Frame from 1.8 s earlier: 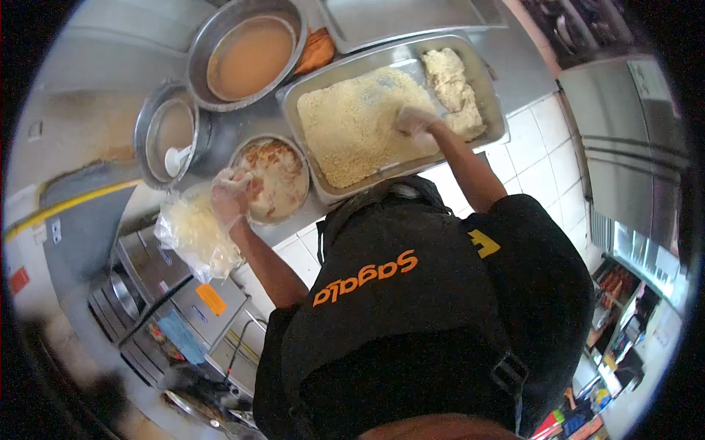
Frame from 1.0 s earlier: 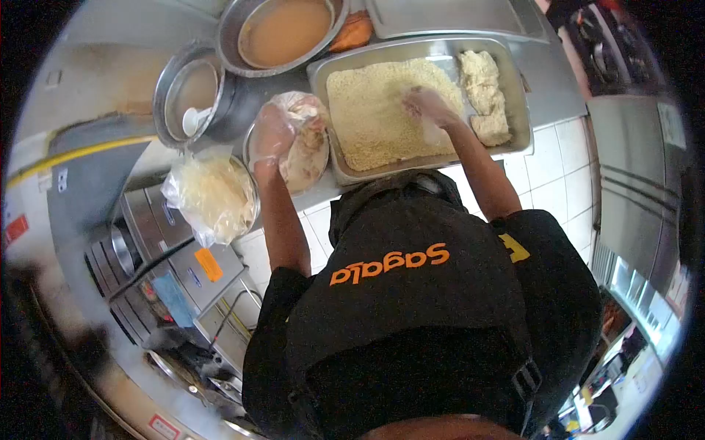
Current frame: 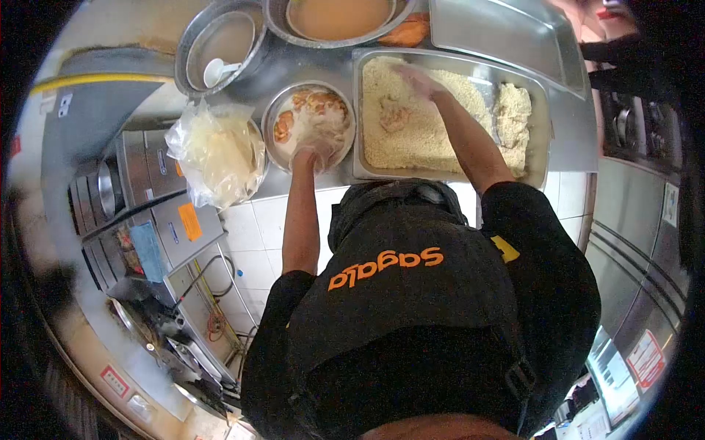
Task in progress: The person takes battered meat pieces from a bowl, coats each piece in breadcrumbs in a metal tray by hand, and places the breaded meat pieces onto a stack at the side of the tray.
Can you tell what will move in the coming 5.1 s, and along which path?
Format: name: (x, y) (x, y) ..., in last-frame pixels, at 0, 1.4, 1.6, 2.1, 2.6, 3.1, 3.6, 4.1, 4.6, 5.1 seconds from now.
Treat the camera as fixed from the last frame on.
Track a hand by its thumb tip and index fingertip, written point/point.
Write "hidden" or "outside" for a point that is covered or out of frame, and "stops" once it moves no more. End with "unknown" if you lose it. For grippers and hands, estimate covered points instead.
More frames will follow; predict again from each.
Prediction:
battered meat piece: (393, 114) (406, 126) (414, 110) (414, 106) (412, 102) (411, 98) (419, 92) (470, 111) (515, 129) (514, 127)
left hand: (328, 144)/(322, 136) (304, 124)/(310, 120) (306, 127)/(311, 124) (305, 134)/(309, 131) (306, 139)/(307, 135) (301, 138)/(305, 129) (296, 150)/(293, 137) (287, 136)/(289, 125) (307, 117)/(309, 112) (276, 131)/(276, 123)
right hand: (399, 75)/(389, 67) (399, 126)/(400, 126) (408, 119)/(408, 114) (424, 144)/(426, 140) (399, 115)/(394, 108) (403, 97)/(411, 99) (410, 101)/(417, 83) (468, 109)/(479, 107) (532, 123)/(540, 125) (413, 110)/(413, 107)

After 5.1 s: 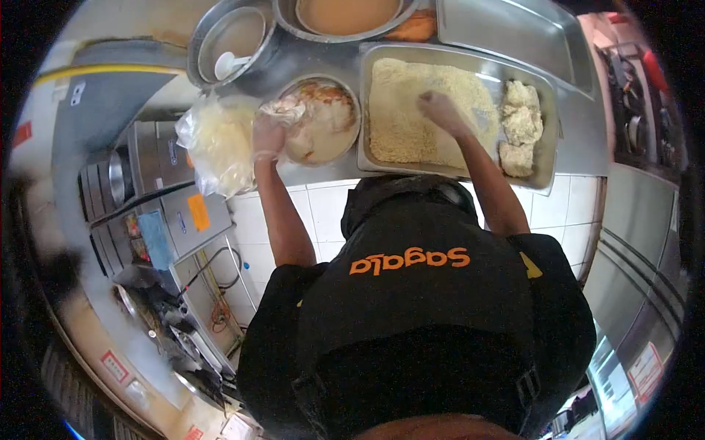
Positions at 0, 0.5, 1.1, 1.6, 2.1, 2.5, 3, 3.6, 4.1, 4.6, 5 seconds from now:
battered meat piece: (286, 110) (341, 97) (409, 112) (409, 112) (409, 112) (409, 112) (409, 112) (409, 112) (411, 111) (413, 110) (428, 95)
left hand: (281, 122)/(282, 113) (334, 107)/(325, 97) (386, 109)/(387, 104) (279, 119)/(289, 106) (274, 113)/(282, 99) (275, 106)/(284, 95) (310, 113)/(307, 108) (324, 122)/(316, 120) (325, 126)/(319, 120) stops
right hand: (419, 104)/(419, 101) (433, 104)/(432, 105) (454, 117)/(457, 118) (378, 131)/(377, 120) (324, 147)/(332, 144) (322, 156)/(330, 152) (456, 97)/(461, 97) (396, 61)/(389, 59) (411, 108)/(416, 90) (412, 112)/(418, 107) (426, 91)/(431, 73)

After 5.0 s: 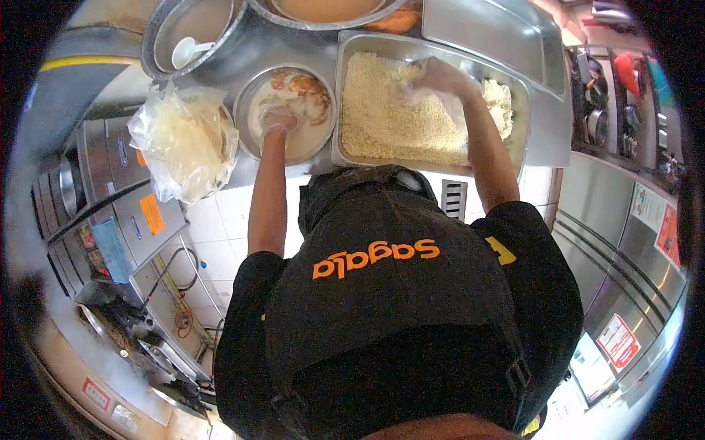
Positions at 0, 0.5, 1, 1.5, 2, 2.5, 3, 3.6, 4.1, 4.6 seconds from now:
battered meat piece: (410, 92) (397, 106) hidden hidden hidden hidden (403, 115) (404, 87) (404, 87) (418, 77)
left hand: (293, 117)/(288, 113) (291, 119)/(284, 116) (288, 120)/(282, 120) (284, 117)/(279, 119) (279, 119)/(276, 125) (282, 118)/(278, 124) (269, 113)/(261, 104) (267, 116)/(262, 103) (280, 113)/(276, 99) (276, 114)/(271, 99)
right hand: (411, 90)/(415, 70) (420, 128)/(425, 122) (365, 113)/(356, 115) (395, 80)/(397, 77) (372, 85)/(377, 77) (375, 91)/(394, 71) (401, 121)/(394, 114) (415, 135)/(413, 131) (378, 104)/(374, 102) (411, 72)/(415, 72)

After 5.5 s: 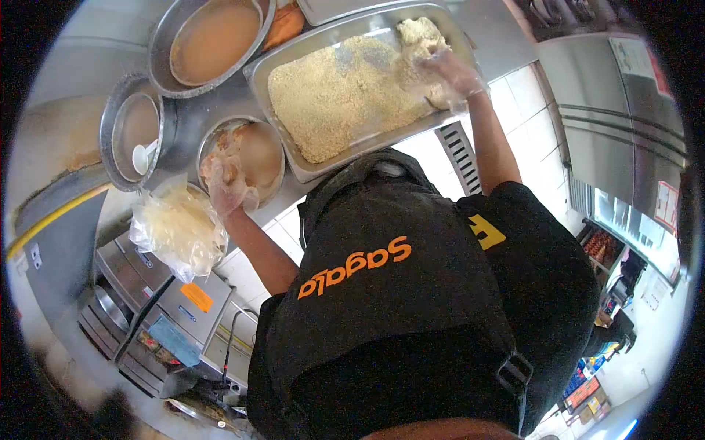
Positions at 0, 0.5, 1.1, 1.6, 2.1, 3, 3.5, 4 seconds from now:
battered meat piece: (422, 68) (431, 57) stops
battered meat piece: (220, 165) (229, 178) (223, 162) (302, 88) (317, 98) hidden hidden (319, 104)
left hand: (235, 168)/(222, 156) (228, 174)/(227, 173) (228, 159)/(224, 158) (316, 90)/(311, 91) (251, 165)/(243, 174) (269, 154)/(259, 156) (245, 164)/(240, 169) (247, 166)/(242, 161)
right hand: (424, 62)/(429, 53) (402, 83)/(403, 83) (299, 98)/(293, 102) (358, 67)/(354, 73) (331, 43)/(325, 44) (288, 113)/(286, 100) (307, 105)/(303, 92) (312, 114)/(312, 106)

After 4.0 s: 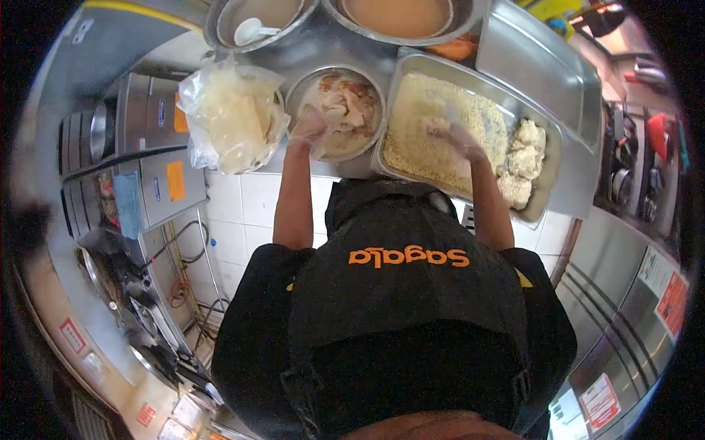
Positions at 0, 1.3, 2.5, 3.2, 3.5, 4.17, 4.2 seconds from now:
battered meat piece: (438, 128) (440, 105) (454, 119) (449, 117) (464, 110) (518, 136) (524, 138)
left hand: (332, 117)/(329, 110) (342, 107)/(339, 96) (341, 103)/(339, 95) (343, 113)/(329, 101) (341, 109)/(343, 101) (336, 111)/(333, 98) (334, 109)/(332, 98)
right hand: (430, 131)/(430, 123) (434, 110)/(444, 108) (456, 142)/(460, 131) (439, 115)/(445, 116) (452, 102)/(462, 103) (531, 141)/(530, 138) (535, 141)/(532, 139)

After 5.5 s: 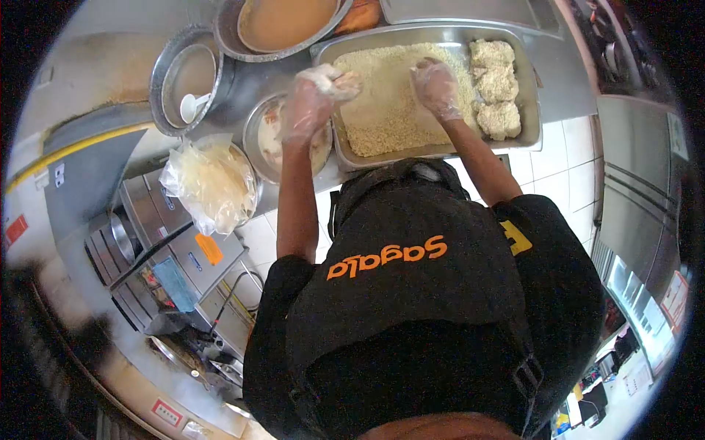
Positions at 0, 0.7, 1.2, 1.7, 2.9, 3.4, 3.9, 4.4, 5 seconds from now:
battered meat piece: (344, 84) (373, 89) (373, 89) hidden hidden (368, 113) (337, 114) (337, 114) (390, 83)
left hand: (348, 87)/(343, 81) (300, 153)/(297, 153) (319, 145)/(317, 137) (307, 146)/(304, 143) (287, 145)/(289, 143) (285, 142)/(286, 132) (294, 146)/(291, 138) (292, 141)/(295, 134) (295, 149)/(290, 140)
right hand: (414, 71)/(421, 67) (414, 111)/(415, 112) (346, 120)/(348, 124) (373, 58)/(373, 50) (352, 101)/(365, 78) (377, 109)/(378, 97) (408, 123)/(412, 114) (368, 110)/(364, 104) (385, 74)/(393, 70)

